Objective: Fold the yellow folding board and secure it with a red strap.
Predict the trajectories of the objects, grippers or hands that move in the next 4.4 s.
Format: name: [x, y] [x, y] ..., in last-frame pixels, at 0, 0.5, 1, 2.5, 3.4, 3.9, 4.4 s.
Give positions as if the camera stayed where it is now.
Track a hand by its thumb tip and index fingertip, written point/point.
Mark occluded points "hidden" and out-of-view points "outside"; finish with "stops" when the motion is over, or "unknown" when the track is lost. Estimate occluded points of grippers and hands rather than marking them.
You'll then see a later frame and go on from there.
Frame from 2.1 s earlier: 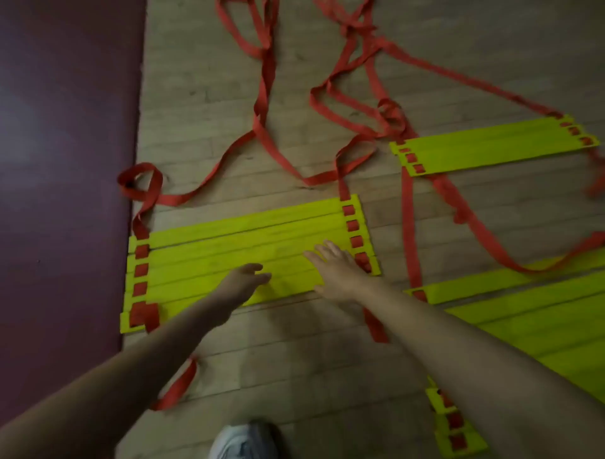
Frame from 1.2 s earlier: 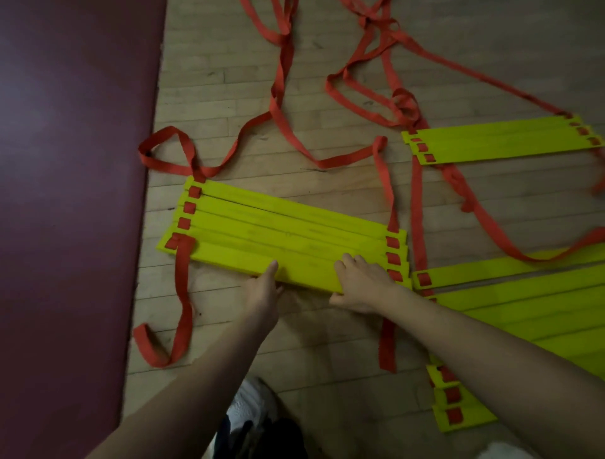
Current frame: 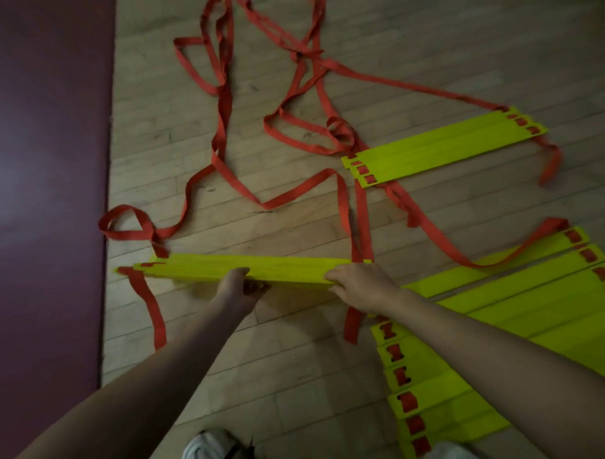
yellow slatted folding board with red straps: [253, 269] [227, 243] [244, 233] [258, 236] [258, 258] [267, 268] [278, 266]
left hand: [250, 270]/[256, 274] [242, 223]/[243, 237] [258, 228]/[260, 227] [264, 209]/[268, 217] [252, 225]/[263, 235] [275, 252]/[273, 253] [285, 250]/[290, 257]
right hand: [328, 284]/[325, 278] [321, 297]/[330, 276] [315, 295]/[320, 264] [348, 264]/[355, 293] [341, 228]/[334, 233] [363, 272]/[364, 282] [356, 268]/[375, 257]

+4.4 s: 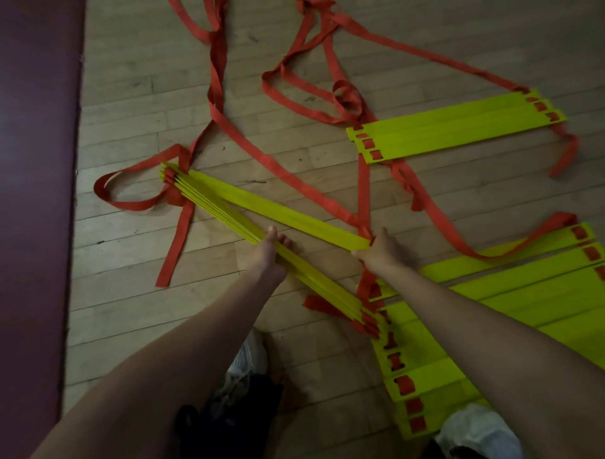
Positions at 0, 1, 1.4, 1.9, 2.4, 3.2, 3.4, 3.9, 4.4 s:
yellow slatted folding board with red straps: [269, 242] [248, 235] [248, 238] [245, 232] [243, 241] [219, 235] [227, 234] [234, 237] [238, 237]
left hand: [278, 225]/[283, 233] [268, 219]/[267, 219] [248, 213]/[252, 220] [256, 218]/[259, 220] [244, 208]/[248, 217] [245, 223]/[229, 218] [252, 220]/[238, 218] [241, 205]/[248, 209] [250, 218]/[256, 213]
right hand: [354, 250]/[374, 240] [329, 261]/[325, 231] [325, 241]/[346, 257] [318, 256]/[340, 258] [320, 260]/[330, 253] [323, 242]/[327, 241] [327, 227]/[336, 230] [340, 217]/[349, 222] [325, 242]/[327, 240]

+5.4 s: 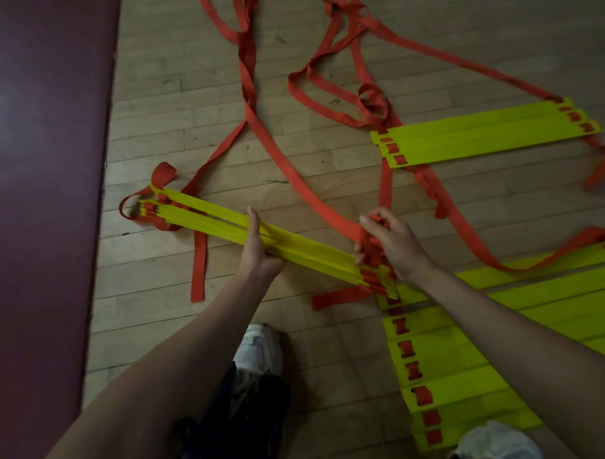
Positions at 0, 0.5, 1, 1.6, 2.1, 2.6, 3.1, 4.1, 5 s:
yellow slatted folding board with red straps: [265, 240] [281, 218] [276, 213] [329, 261] [344, 254] [339, 260] [346, 266] [318, 275] [327, 275]
left hand: [263, 207]/[278, 221] [304, 215]/[298, 209] [282, 190]/[286, 200] [338, 244]/[350, 255] [353, 221]/[369, 251] [355, 194]/[363, 202] [387, 200]/[381, 190] [340, 181]/[337, 190] [368, 179]/[361, 197]
right hand: [359, 220]/[364, 226] [350, 230]/[351, 234] [361, 255]/[358, 258] [365, 165]/[358, 169] [373, 145]/[363, 150] [387, 114]/[383, 109] [370, 94]/[364, 98] [383, 116]/[384, 120] [379, 140]/[379, 130]

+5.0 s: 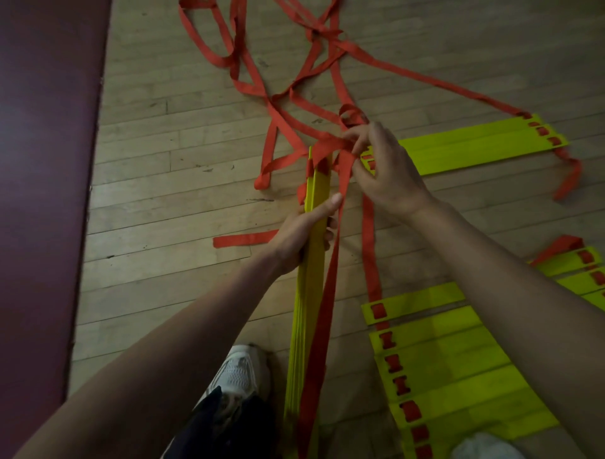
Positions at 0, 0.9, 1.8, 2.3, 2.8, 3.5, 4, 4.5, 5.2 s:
yellow slatted folding board with red straps: [309, 293] [294, 294] [318, 232] [252, 236] [271, 280] [261, 311] [269, 314] [261, 301] [256, 292]
left hand: [345, 199]/[340, 215] [308, 171]/[323, 217] [362, 74]/[368, 131] [369, 126]/[345, 169] [345, 224]/[315, 266] [343, 222]/[324, 275] [328, 214]/[329, 247] [323, 238]/[319, 215] [337, 207]/[319, 234]
right hand: [354, 162]/[354, 152] [340, 166]/[343, 163] [373, 86]/[381, 91] [371, 140]/[391, 115] [368, 233]/[374, 245] [368, 224]/[350, 207] [362, 226]/[358, 229] [354, 236]/[352, 245] [335, 237]/[341, 234]

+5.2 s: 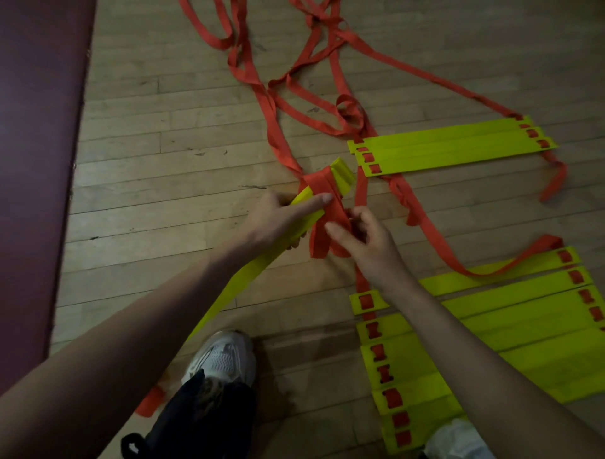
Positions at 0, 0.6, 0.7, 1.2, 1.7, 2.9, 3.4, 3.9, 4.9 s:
yellow slatted folding board with red straps: [246, 276] [247, 273] [246, 274] [248, 276] [253, 262] [265, 287] [255, 269] [262, 272] [268, 274]
left hand: [332, 194]/[312, 221] [329, 186]/[313, 218] [331, 188]/[311, 217] [332, 207]/[318, 220] [333, 202]/[323, 209] [345, 224]/[334, 219] [319, 208]/[311, 212] [331, 203]/[324, 219] [332, 214]/[318, 212]
right hand: [328, 224]/[334, 222] [334, 233]/[346, 235] [327, 236]/[341, 236] [365, 200]/[359, 207] [342, 217]/[337, 226] [344, 206]/[343, 206] [357, 215]/[361, 228] [341, 220]/[336, 210] [346, 214]/[354, 223]

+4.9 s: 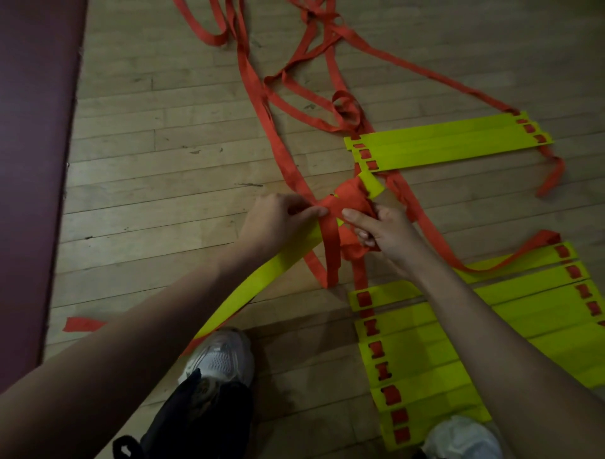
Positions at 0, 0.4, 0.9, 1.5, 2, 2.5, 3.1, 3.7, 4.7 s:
yellow slatted folding board with red straps: [265, 273] [256, 268] [244, 267] [255, 267] [251, 265] [252, 270] [264, 272] [292, 175] hidden
left hand: [329, 212]/[315, 209] [321, 216]/[318, 207] [318, 208]/[318, 195] [321, 200]/[331, 217] [326, 205]/[327, 200] [313, 189]/[319, 220] [319, 230]/[318, 197] [302, 178]/[334, 128] unknown
right hand: [343, 211]/[351, 220] [341, 221]/[343, 223] [341, 217]/[335, 226] [336, 199]/[337, 199] [339, 200]/[336, 209] [330, 204]/[330, 198] [337, 201]/[339, 214] [363, 212]/[341, 202] unknown

